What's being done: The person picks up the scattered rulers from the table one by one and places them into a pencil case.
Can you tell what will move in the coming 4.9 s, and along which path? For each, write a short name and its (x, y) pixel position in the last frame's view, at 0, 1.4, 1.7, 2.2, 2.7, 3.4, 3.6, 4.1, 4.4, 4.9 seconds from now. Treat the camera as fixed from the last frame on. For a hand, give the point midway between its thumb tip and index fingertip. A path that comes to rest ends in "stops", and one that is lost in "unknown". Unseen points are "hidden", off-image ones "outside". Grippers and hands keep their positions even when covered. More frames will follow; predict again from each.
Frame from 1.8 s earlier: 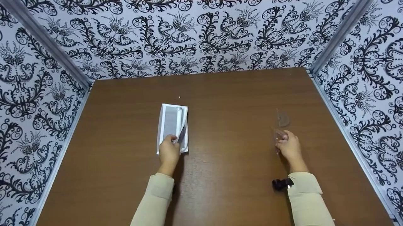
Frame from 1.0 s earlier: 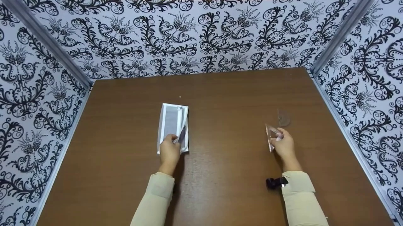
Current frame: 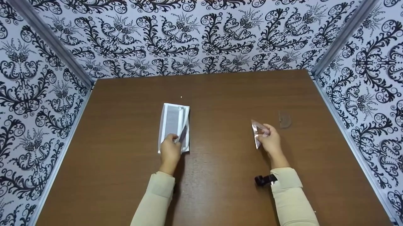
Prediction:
clear triangular set square: (258, 130) (238, 124) (233, 122) (226, 121) (221, 120) (212, 122) (210, 122) (203, 124) (200, 127) (194, 129)
right hand: (262, 133) (242, 126) (238, 124) (231, 123) (225, 122) (217, 123) (213, 124) (207, 126) (203, 128) (197, 129)

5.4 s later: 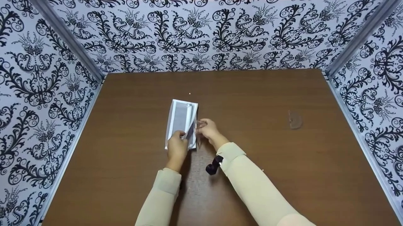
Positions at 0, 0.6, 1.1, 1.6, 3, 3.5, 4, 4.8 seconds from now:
clear triangular set square: (199, 129) (193, 130) (192, 130) (191, 131) (191, 131) hidden hidden hidden
right hand: (199, 128) (193, 129) (193, 129) (191, 129) (193, 128) (193, 127) (196, 123) (210, 112)

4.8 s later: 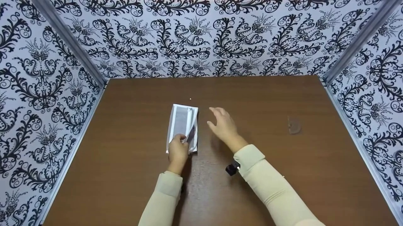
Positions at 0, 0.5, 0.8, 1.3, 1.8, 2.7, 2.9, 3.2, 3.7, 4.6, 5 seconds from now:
right hand: (210, 116) (221, 117) (231, 115) (246, 112) (260, 112) (283, 115) (286, 116) (293, 117) (298, 120) (299, 122) (298, 124)

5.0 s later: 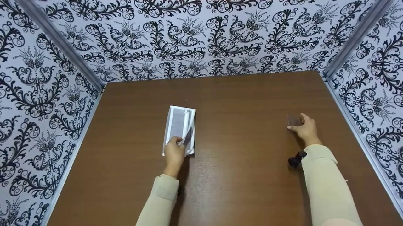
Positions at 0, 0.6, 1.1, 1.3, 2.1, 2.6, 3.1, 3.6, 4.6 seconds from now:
clear semicircular protractor: (293, 121) (293, 121) (291, 120) (283, 121) (277, 121) (276, 119) (276, 120) (276, 120) (278, 123)
right hand: (297, 121) (297, 122) (296, 124) (296, 124) (285, 119) (280, 117) unknown

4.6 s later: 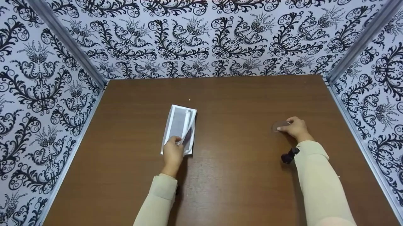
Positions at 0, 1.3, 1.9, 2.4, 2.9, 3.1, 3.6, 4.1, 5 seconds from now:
clear semicircular protractor: (280, 126) (278, 124) (274, 122) (266, 120) (255, 120) (250, 121) (239, 122) (225, 124) (207, 127)
right hand: (285, 127) (285, 124) (281, 121) (274, 120) (262, 121) (257, 121) (246, 122) (231, 124) (212, 126)

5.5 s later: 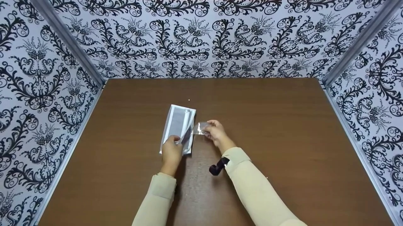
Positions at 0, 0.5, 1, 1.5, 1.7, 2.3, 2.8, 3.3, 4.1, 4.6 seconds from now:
clear semicircular protractor: (201, 129) (197, 130) (191, 131) (188, 132) (187, 132) hidden hidden hidden hidden hidden
right hand: (206, 128) (201, 129) (195, 129) (190, 129) (190, 129) (185, 132) (185, 132) (187, 130) (195, 127) (201, 124)

